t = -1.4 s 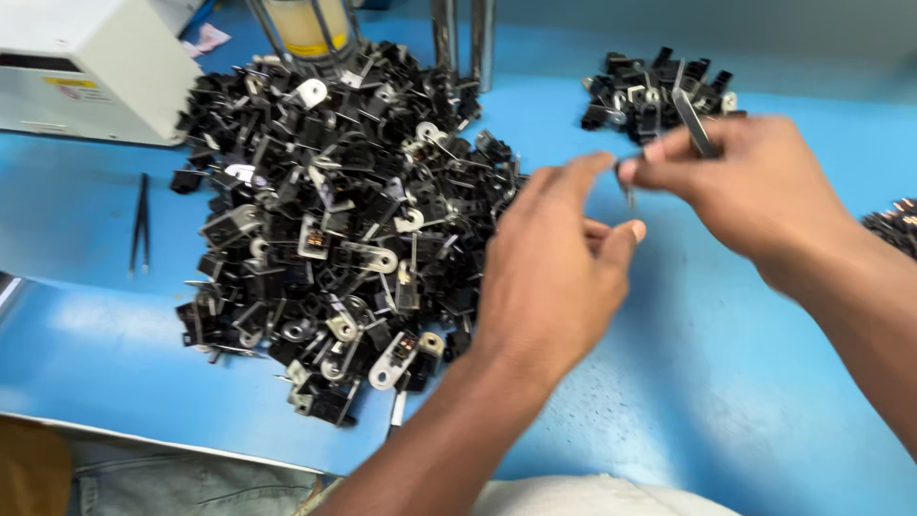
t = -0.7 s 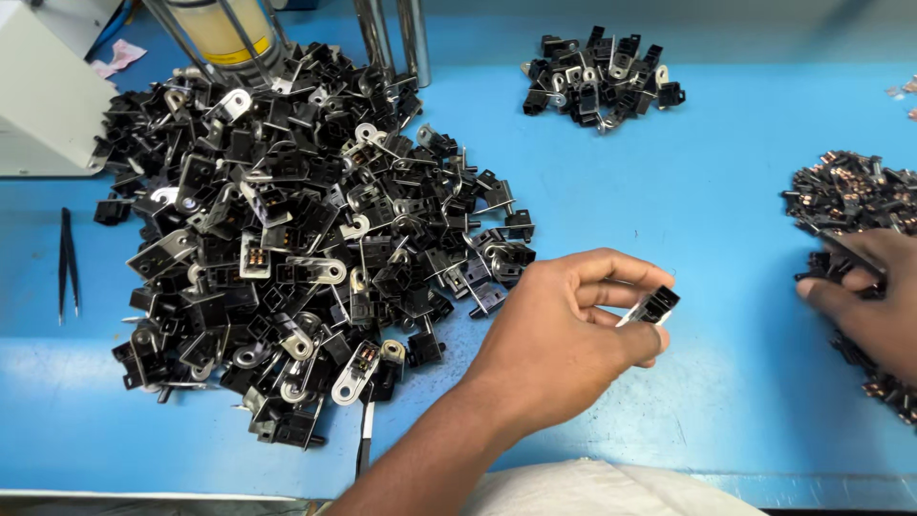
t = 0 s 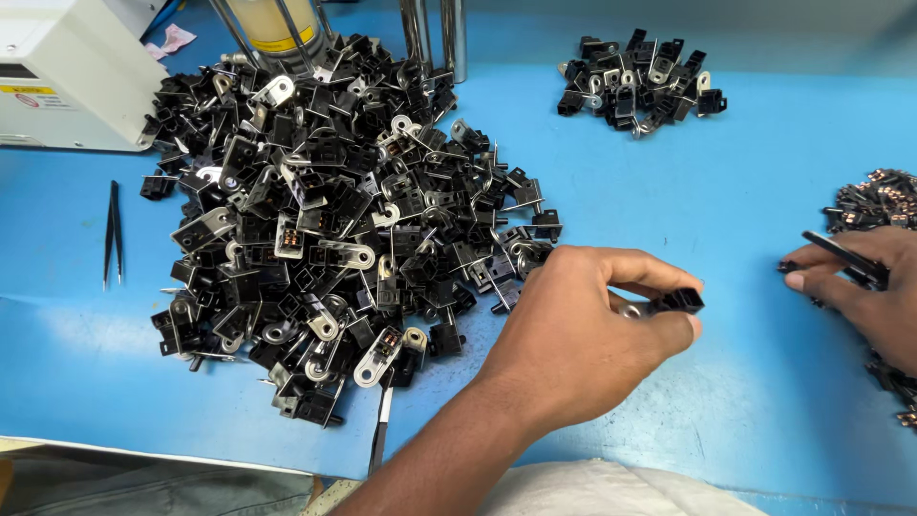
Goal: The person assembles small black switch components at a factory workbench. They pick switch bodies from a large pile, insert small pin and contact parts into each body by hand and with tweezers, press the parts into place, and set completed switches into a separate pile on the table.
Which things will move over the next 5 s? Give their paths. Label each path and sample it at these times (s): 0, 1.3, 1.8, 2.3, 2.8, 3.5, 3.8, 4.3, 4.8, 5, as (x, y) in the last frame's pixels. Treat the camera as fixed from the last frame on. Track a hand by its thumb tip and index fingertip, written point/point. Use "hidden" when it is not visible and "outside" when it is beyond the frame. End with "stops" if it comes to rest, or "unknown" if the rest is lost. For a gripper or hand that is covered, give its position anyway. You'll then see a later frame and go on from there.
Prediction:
black tweezers: (848, 258) hidden (805, 217) outside (761, 303) (829, 242) (897, 223) (895, 241) (852, 242) (860, 236)
black switch body with metal tab: (668, 304) (671, 265) (679, 277) (609, 228) hidden hidden hidden hidden hidden hidden
black switch body with metal tab: hidden hidden hidden hidden hidden (662, 295) (698, 245) (690, 247) (670, 256) (667, 254)
black pin with copper contacts: (788, 267) (704, 258) (707, 271) hidden hidden hidden hidden hidden hidden hidden
left hand: (694, 332)/(692, 302) (721, 283)/(707, 245) (722, 299)/(712, 265) (624, 259)/(617, 240) (568, 113)/(576, 73) (690, 308)/(659, 305) (748, 259)/(703, 257) (740, 257)/(708, 248) (706, 268)/(691, 258) (696, 270)/(680, 257)

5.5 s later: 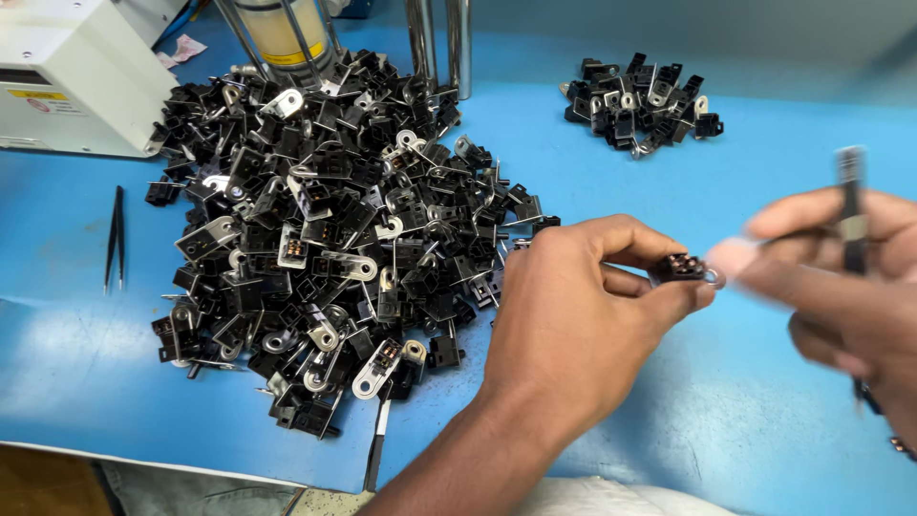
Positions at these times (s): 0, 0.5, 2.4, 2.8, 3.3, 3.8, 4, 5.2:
black tweezers: (854, 265) (819, 218) hidden (783, 272) (858, 302) (788, 321) (786, 312) (853, 305)
black switch body with metal tab: (685, 271) (708, 282) (719, 272) (693, 294) hidden hidden hidden hidden
black switch body with metal tab: hidden hidden hidden hidden hidden hidden (635, 134) (686, 284)
black switch body with metal tab: hidden hidden hidden hidden hidden hidden (514, 142) (500, 156)
black pin with copper contacts: (686, 265) (712, 275) (726, 264) hidden hidden hidden hidden hidden
black pin with copper contacts: hidden hidden hidden hidden hidden (735, 319) (732, 314) (714, 278)
left hand: (695, 296)/(674, 280) (727, 318)/(710, 288) (748, 298)/(727, 270) (729, 320)/(703, 291) (529, 200)/(518, 186) (600, 130)/(634, 111) (643, 152)/(636, 136) (723, 312)/(707, 282)
right hand: (748, 271)/(745, 251) outside/(831, 138) unknown

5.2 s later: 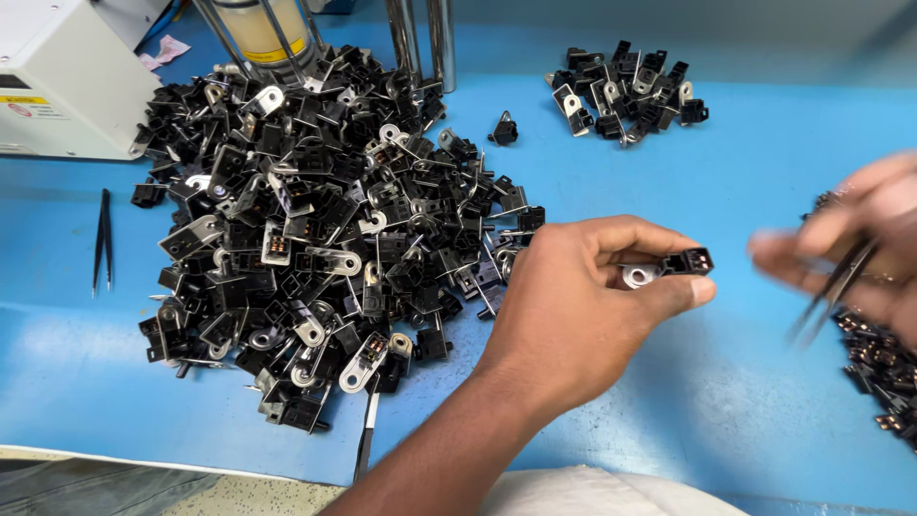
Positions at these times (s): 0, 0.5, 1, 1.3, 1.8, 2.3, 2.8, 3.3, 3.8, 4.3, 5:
black tweezers: (840, 284) (783, 243) (855, 290) (879, 306) (916, 242) (897, 228) (865, 204) (834, 247) (835, 192) (791, 248) (759, 254)
black switch body with metal tab: (671, 267) (680, 282) (508, 130) hidden hidden hidden hidden hidden hidden hidden hidden
black switch body with metal tab: hidden hidden hidden hidden (610, 97) (634, 309) (675, 286) (673, 254) (676, 269) (675, 303) hidden
black pin with copper contacts: (698, 259) (709, 276) hidden hidden hidden hidden hidden hidden hidden hidden hidden
black pin with copper contacts: hidden hidden hidden hidden hidden hidden (747, 217) (700, 232) (708, 259) hidden hidden
left hand: (706, 292)/(691, 263) (717, 302)/(695, 272) (494, 140)/(485, 129) (520, 143)/(508, 121) (600, 148)/(592, 117) (671, 330)/(640, 328) (713, 314)/(674, 302) (711, 265)/(672, 258) (723, 290)/(689, 273) (711, 325)/(681, 306) (570, 112)/(529, 93)
right hand: (828, 207)/(797, 194) (858, 158)/(770, 188) unknown

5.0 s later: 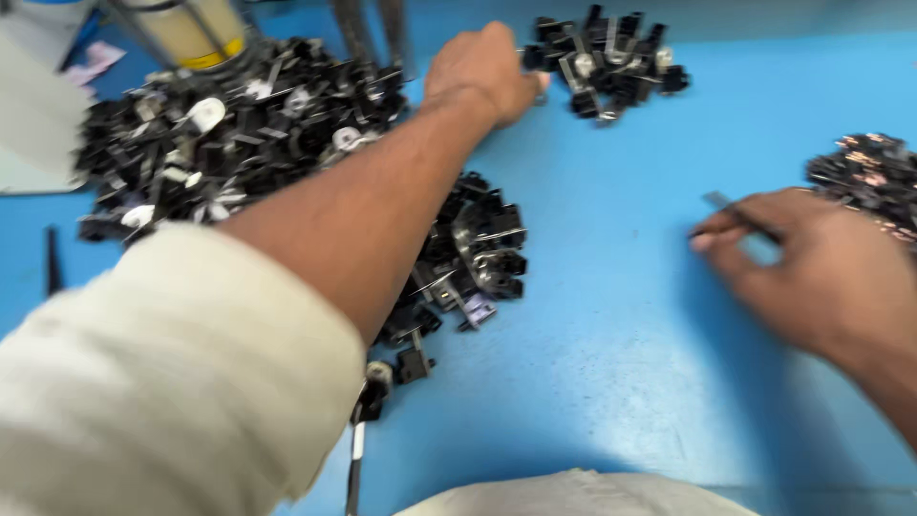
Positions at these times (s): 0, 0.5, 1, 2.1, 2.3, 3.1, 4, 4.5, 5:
black tweezers: (748, 219) (759, 214) (809, 199) (792, 184) (809, 178) (821, 203) (789, 253) (791, 213) (776, 238)
black switch body with metal tab: (536, 89) (565, 62) (662, 243) (676, 271) (673, 275) (453, 125) hidden hidden hidden
black switch body with metal tab: hidden hidden hidden hidden hidden hidden (630, 243) (637, 277) (635, 273)
black pin with copper contacts: hidden hidden (684, 195) (675, 245) (676, 251) hidden hidden hidden hidden
black pin with copper contacts: hidden hidden hidden hidden hidden hidden (709, 257) (659, 259) (636, 266)
left hand: (543, 84)/(498, 66) (572, 73)/(532, 62) (720, 274)/(678, 231) (700, 287)/(674, 251) (703, 287)/(676, 248) (458, 141)/(450, 137) (655, 248)/(638, 221) (688, 308)/(648, 274) (669, 299)/(643, 274)
right hand: (713, 251)/(731, 236) (705, 244)/(725, 234) (717, 207)/(702, 201) (916, 113)/(781, 128) outside/(779, 127) (795, 236)/(802, 221) (719, 273)/(722, 263) (684, 253)/(695, 238) (756, 191)/(731, 200)

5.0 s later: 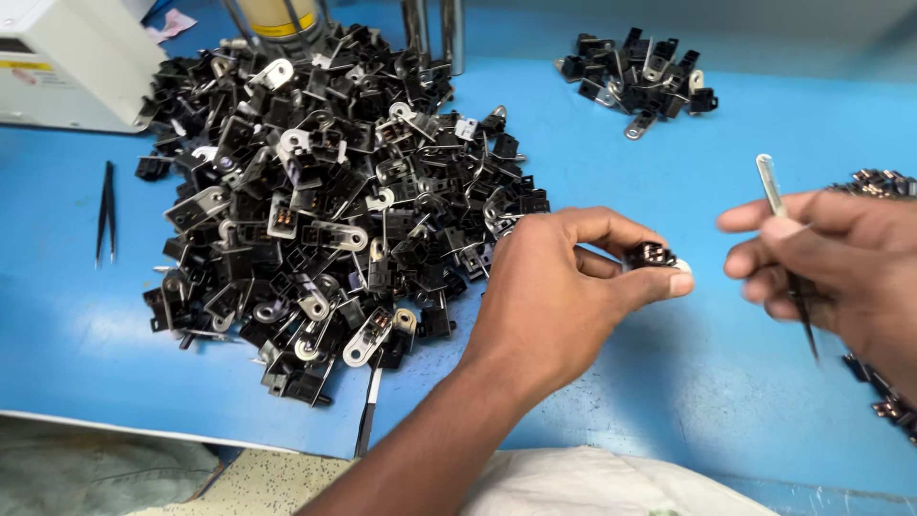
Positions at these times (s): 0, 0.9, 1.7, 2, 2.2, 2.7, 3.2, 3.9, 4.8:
black tweezers: (788, 255) (765, 214) (868, 253) (806, 265) (787, 297) (861, 232) (840, 280) (829, 249) (814, 207)
black switch body with metal tab: (655, 259) (664, 279) hidden hidden hidden hidden hidden hidden hidden
black switch body with metal tab: (642, 120) (642, 120) (642, 120) (656, 128) (663, 133) (648, 278) (666, 281) (643, 262) (670, 267)
black pin with copper contacts: hidden hidden hidden hidden (716, 303) (720, 233) (706, 265) (673, 259) (704, 263)
left hand: (685, 284)/(662, 263) (700, 307)/(676, 282) (592, 139)/(576, 109) (662, 146)/(636, 113) (657, 159)/(647, 138) (681, 304)/(655, 281) (710, 306)/(698, 274) (676, 292)/(668, 257) (714, 301)/(695, 271)
right hand: (773, 207)/(748, 218) (829, 180)/(788, 182) (817, 291)/(819, 275) (746, 300)/(763, 287) (710, 326)/(735, 311) (730, 246)/(716, 238) (733, 290)/(727, 269) (732, 273)/(733, 259) outside/(818, 155)

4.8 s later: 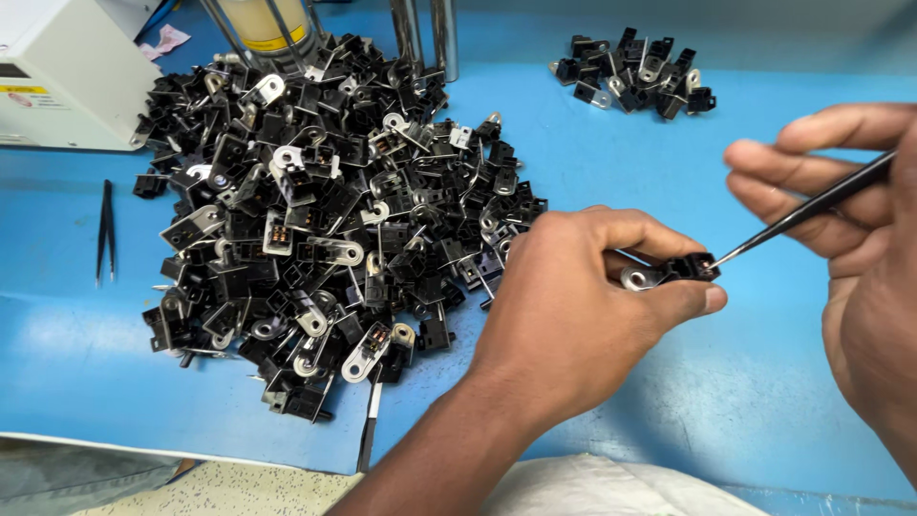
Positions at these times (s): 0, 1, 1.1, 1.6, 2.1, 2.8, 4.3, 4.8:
black tweezers: (817, 205) (877, 267) (880, 268) (901, 292) (887, 261) (864, 231) (880, 288) (858, 301)
black switch body with metal tab: (592, 95) (592, 95) (597, 101) (620, 124) (711, 300) (718, 260) hidden hidden
black pin with copper contacts: hidden hidden hidden (846, 322) (814, 304) (717, 251) hidden hidden
left hand: (715, 304)/(696, 272) (516, 156)/(519, 158) (558, 124)/(558, 106) (601, 136)/(609, 104) (735, 329)/(719, 304) (728, 285)/(715, 255) (491, 199)/(505, 171) (626, 112)/(656, 90)
right hand: outside/(820, 151) (833, 288)/(836, 282) (827, 291)/(834, 283) (828, 326)/(838, 297) (828, 285)/(826, 274) (779, 254)/(768, 232) (840, 321)/(839, 306) (796, 324)/(800, 298)

